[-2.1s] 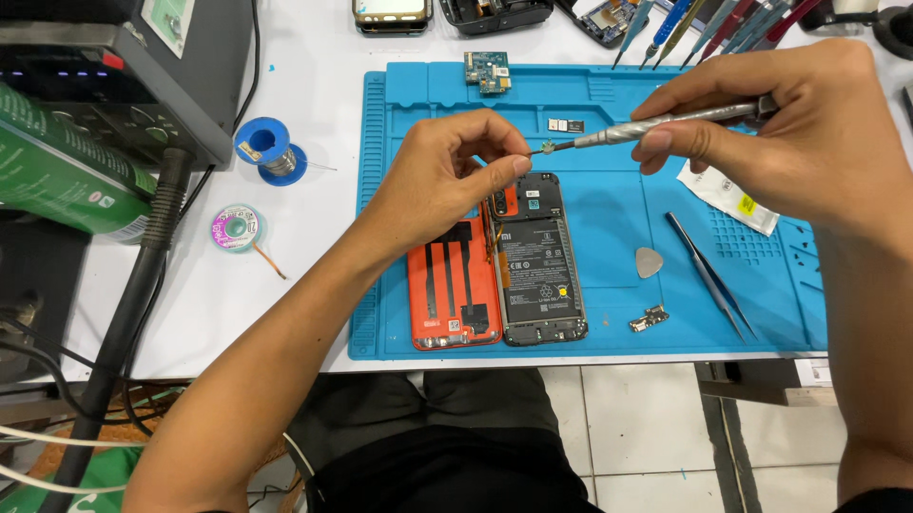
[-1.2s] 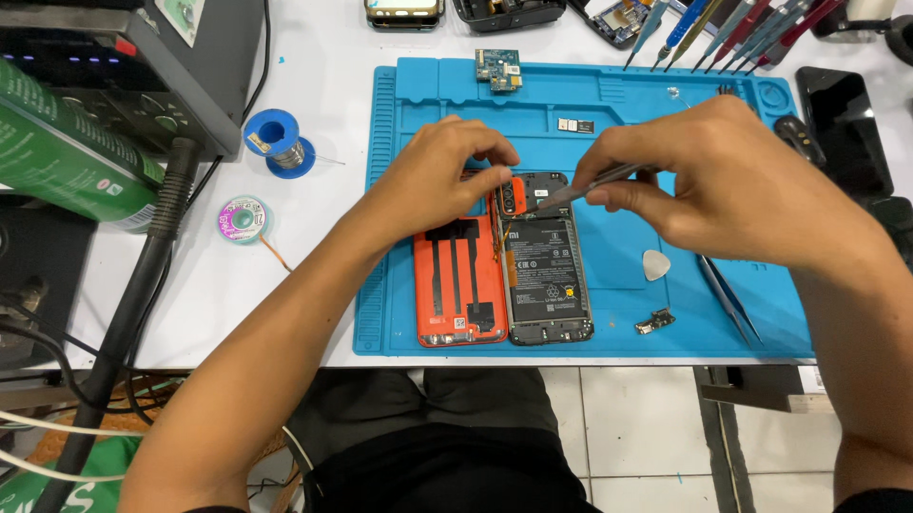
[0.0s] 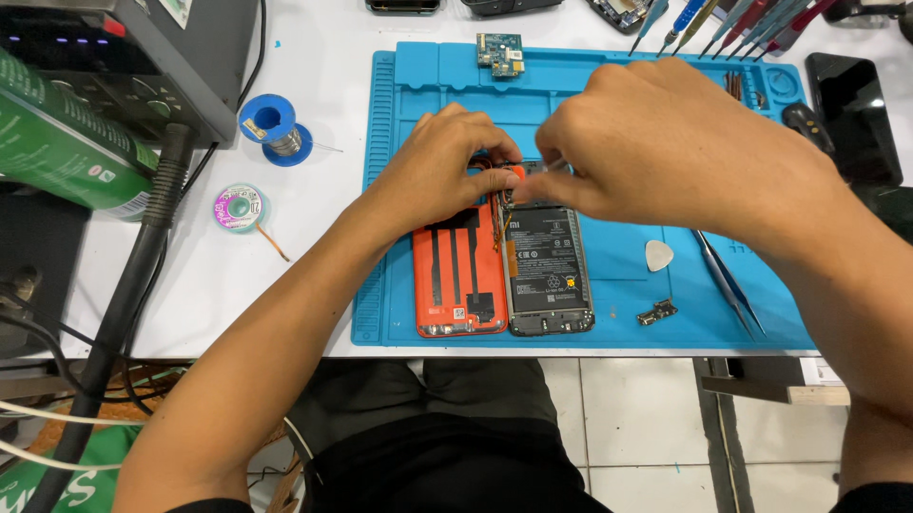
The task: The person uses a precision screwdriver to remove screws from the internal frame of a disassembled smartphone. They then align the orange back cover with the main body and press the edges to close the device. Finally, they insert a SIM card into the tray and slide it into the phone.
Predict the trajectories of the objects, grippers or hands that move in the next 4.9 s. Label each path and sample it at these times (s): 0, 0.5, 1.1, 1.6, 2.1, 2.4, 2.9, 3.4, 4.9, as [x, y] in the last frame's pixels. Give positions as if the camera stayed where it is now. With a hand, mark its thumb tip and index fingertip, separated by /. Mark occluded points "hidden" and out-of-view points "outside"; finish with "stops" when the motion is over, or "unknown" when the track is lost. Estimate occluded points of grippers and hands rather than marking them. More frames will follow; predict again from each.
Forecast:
silver precision screwdriver: [553, 167] [550, 167] [615, 143] [632, 119] [626, 118] [627, 111] [620, 101] [655, 119] [641, 116]
left hand: [522, 179]/[518, 172] [524, 182]/[519, 168] [507, 148]/[526, 148] [537, 152]/[539, 154] [525, 123]/[511, 148] [520, 125]/[521, 134] [503, 98]/[504, 114] [526, 181]/[537, 166] [542, 189]/[549, 171]
right hand: [526, 187]/[578, 174] [524, 184]/[561, 171] [571, 169]/[592, 169] [621, 103]/[637, 145] [623, 97]/[626, 131] [628, 92]/[636, 123] [608, 113]/[616, 89] [659, 126]/[659, 117] [604, 147]/[646, 129]

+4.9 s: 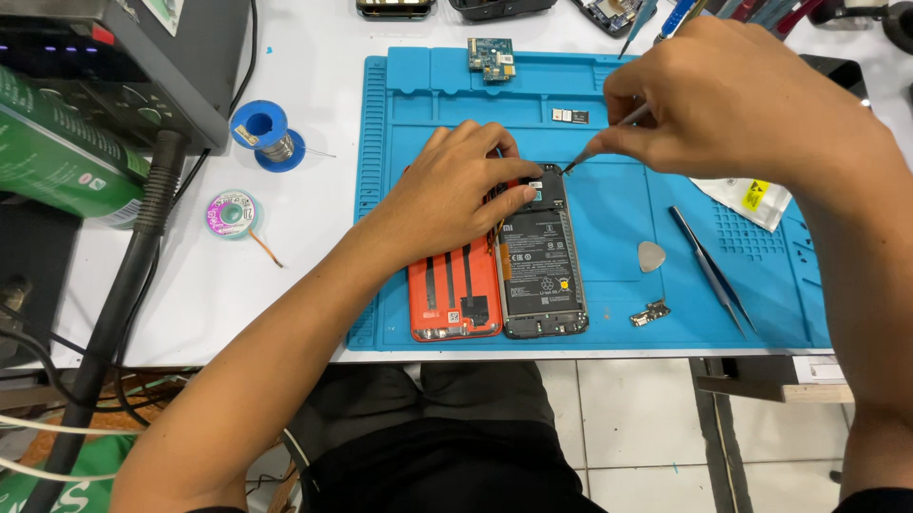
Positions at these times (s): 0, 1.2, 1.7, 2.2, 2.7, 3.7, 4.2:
silver precision screwdriver: [629, 120] [620, 115] [625, 101] [626, 94] [633, 126] [611, 114] [602, 123]
left hand: [533, 193]/[540, 175] [530, 151]/[523, 159] [511, 131]/[510, 147] [527, 135]/[520, 97] [518, 180]/[523, 166] stops
right hand: [593, 151]/[634, 132] [603, 107]/[610, 122] [616, 86]/[621, 101] [631, 94]/[639, 81] [625, 132]/[632, 126] [581, 122]/[636, 129] [577, 117]/[633, 126]

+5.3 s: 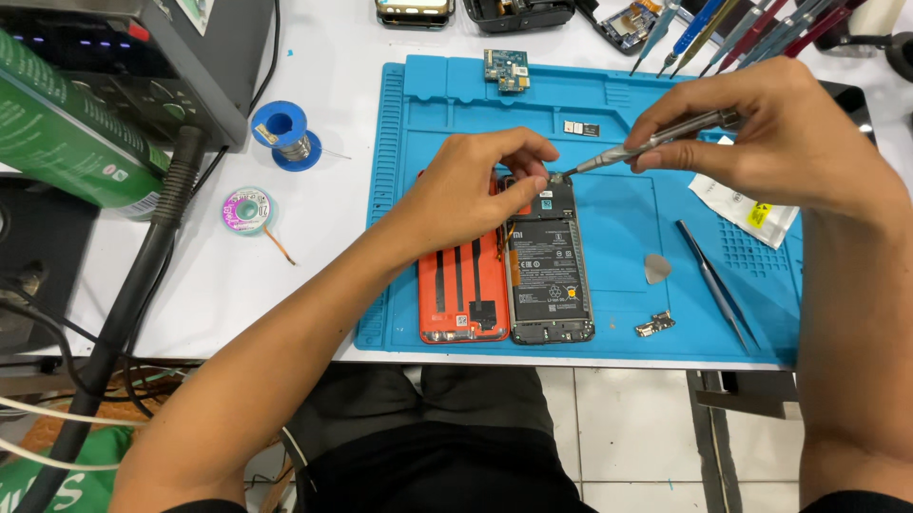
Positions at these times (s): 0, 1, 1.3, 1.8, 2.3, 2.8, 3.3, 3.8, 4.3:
silver precision screwdriver: [652, 143] [654, 132] [653, 130] [644, 127] [620, 154] [567, 152] [546, 155] [541, 154] [534, 159]
left hand: [543, 180]/[557, 163] [545, 160]/[545, 164] [541, 161]/[540, 162] [535, 148]/[533, 156] [499, 147]/[518, 153] [467, 168]/[525, 179] [468, 169]/[523, 179] [466, 172]/[523, 179] [466, 177]/[524, 180]
right hand: [636, 172]/[629, 153] [645, 147]/[653, 127] [645, 144]/[654, 122] [639, 136]/[640, 117] [618, 162]/[612, 151] [559, 163]/[550, 166] [519, 192]/[556, 157] [533, 154]/[581, 151] [535, 182]/[519, 138]

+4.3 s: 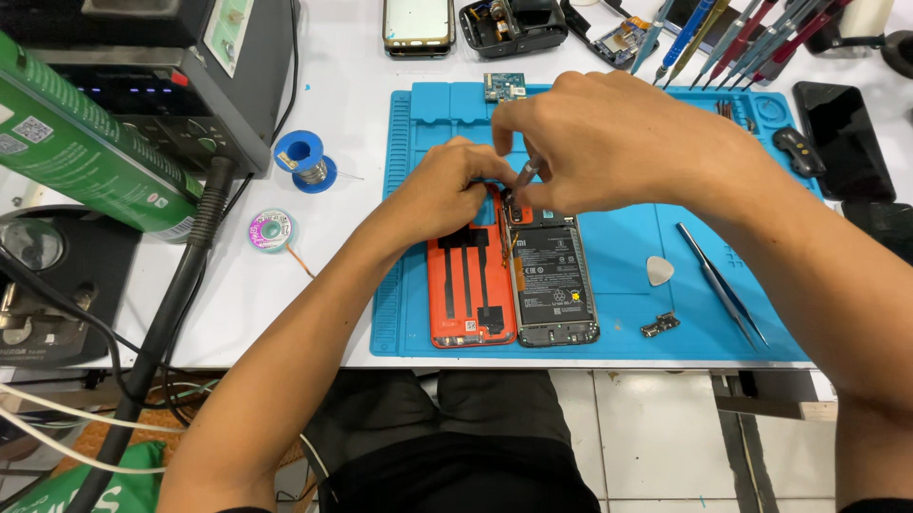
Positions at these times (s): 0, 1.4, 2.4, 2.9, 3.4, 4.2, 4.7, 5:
silver precision screwdriver: [529, 170] [535, 162] [528, 174] [535, 168] [529, 170] [531, 168] [575, 163] [619, 146]
left hand: [469, 190]/[524, 191] [469, 191]/[522, 193] [469, 191]/[522, 190] [473, 189]/[523, 195] [469, 192]/[522, 198] [471, 191]/[522, 193] [476, 189]/[525, 191] [509, 160]/[537, 162]
right hand: [531, 191]/[515, 152] [524, 206]/[519, 156] [520, 163]/[567, 158] [529, 201]/[520, 155] [540, 169]/[549, 169] [528, 173]/[556, 164] [549, 189]/[552, 178] [609, 166]/[599, 147]

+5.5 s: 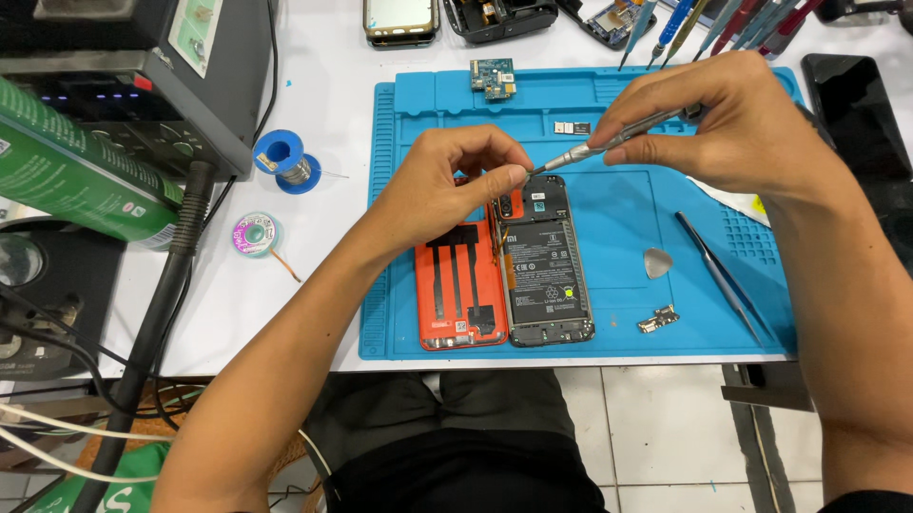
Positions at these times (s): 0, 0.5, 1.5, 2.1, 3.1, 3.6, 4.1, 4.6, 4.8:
silver precision screwdriver: [616, 140] [615, 141] [616, 127] [595, 147] [529, 140] [506, 151] [506, 153] [506, 149] [501, 158]
left hand: [524, 172]/[529, 174] [524, 164]/[519, 176] [509, 150]/[507, 155] [477, 166]/[490, 161] [457, 163]/[480, 162] [458, 163]/[479, 162] [456, 165]/[477, 165] stops
right hand: [602, 162]/[597, 146] [602, 161]/[597, 144] [606, 130]/[606, 120] [591, 158]/[583, 151] [533, 150]/[516, 158] [486, 160]/[548, 134] [496, 144]/[549, 135] [500, 185]/[491, 125] [479, 154]/[557, 131]

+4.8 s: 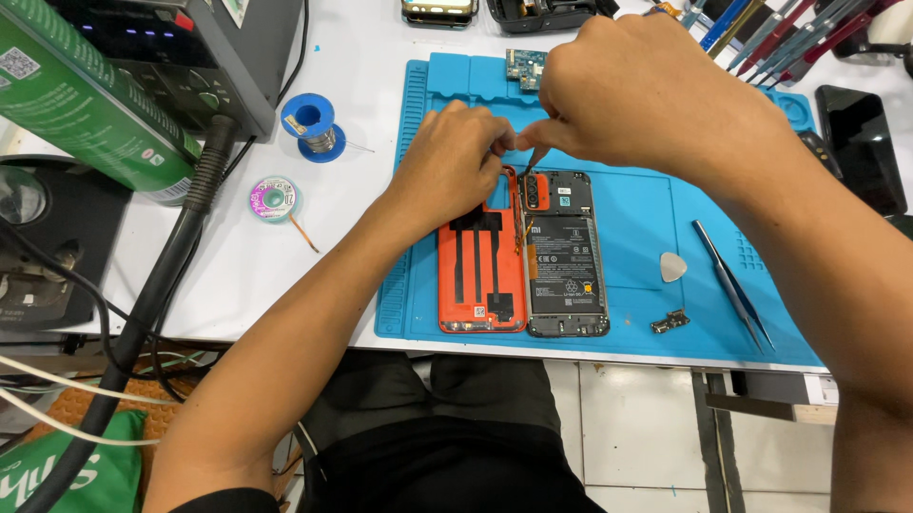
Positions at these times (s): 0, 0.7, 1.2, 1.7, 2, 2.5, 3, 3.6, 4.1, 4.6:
silver precision screwdriver: [545, 144] [558, 129] [559, 133] [558, 137] [566, 129] [632, 109] [634, 128] [654, 97] [645, 99] [637, 127]
left hand: [487, 150]/[508, 154] [492, 149]/[511, 153] [492, 151]/[513, 150] [491, 151]/[514, 153] [493, 152]/[517, 153] [532, 155]/[556, 142] [555, 146]/[551, 153] [548, 117]/[548, 124] [536, 116]/[537, 125] [522, 119]/[531, 109]
right hand: [524, 138]/[605, 124] [555, 157]/[543, 105] [536, 158]/[576, 126] [542, 145]/[584, 130] [560, 144]/[565, 126] [598, 124]/[614, 129] [608, 136]/[615, 136] [636, 93]/[645, 95] [623, 114]/[642, 89] [636, 136]/[633, 126]

